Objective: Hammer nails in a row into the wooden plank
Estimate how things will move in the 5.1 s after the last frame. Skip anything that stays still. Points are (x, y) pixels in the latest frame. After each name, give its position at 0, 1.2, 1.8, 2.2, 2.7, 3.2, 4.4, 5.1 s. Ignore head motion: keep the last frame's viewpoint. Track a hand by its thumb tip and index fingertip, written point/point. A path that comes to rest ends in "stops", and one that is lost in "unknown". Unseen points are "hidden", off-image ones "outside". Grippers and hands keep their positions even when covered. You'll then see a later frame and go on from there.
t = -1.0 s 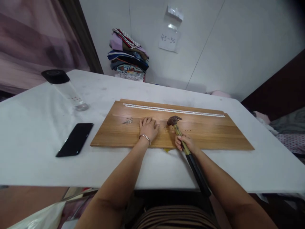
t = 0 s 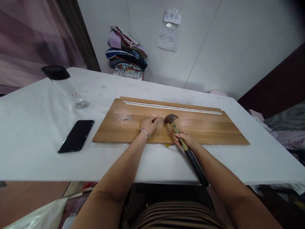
right hand: (174, 135)/(171, 133) (175, 135)/(172, 132) (175, 135)/(173, 132) (176, 134)/(173, 131) (175, 135)/(173, 132) (176, 134)/(174, 131) (177, 133)/(174, 130) (176, 129)/(174, 131)

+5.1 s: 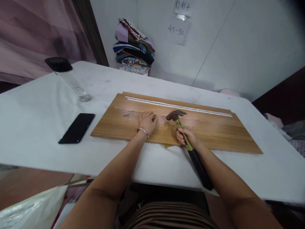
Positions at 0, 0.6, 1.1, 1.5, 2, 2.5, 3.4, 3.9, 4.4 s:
left hand: (155, 118)/(157, 117) (153, 119)/(155, 117) (152, 113)/(150, 113) stops

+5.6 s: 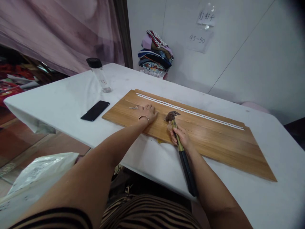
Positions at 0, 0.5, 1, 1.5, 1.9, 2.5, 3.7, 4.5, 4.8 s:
right hand: (172, 128)/(171, 127) (170, 128)/(171, 131) (170, 127)/(171, 129) (171, 128)/(172, 132) stops

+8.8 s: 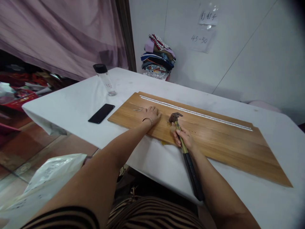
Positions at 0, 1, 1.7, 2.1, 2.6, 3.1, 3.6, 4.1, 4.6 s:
left hand: (160, 113)/(159, 113) (160, 113)/(159, 113) (160, 113)/(159, 112) (160, 113)/(159, 113) (159, 113)/(158, 113) (159, 114)/(158, 113) (152, 109)/(154, 107) (140, 108)/(140, 109) (141, 109)/(140, 110)

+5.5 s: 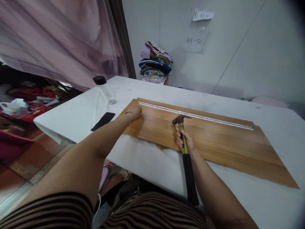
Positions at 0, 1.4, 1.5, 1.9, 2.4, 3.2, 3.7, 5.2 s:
left hand: (141, 115)/(141, 114) (170, 127)/(172, 129) (170, 127)/(172, 129) (164, 124)/(168, 122) (162, 120)/(161, 118) stops
right hand: (180, 131)/(177, 127) (179, 130)/(177, 127) (178, 131)/(176, 127) (178, 133)/(175, 128) (175, 135)/(174, 131) (176, 136)/(177, 134) stops

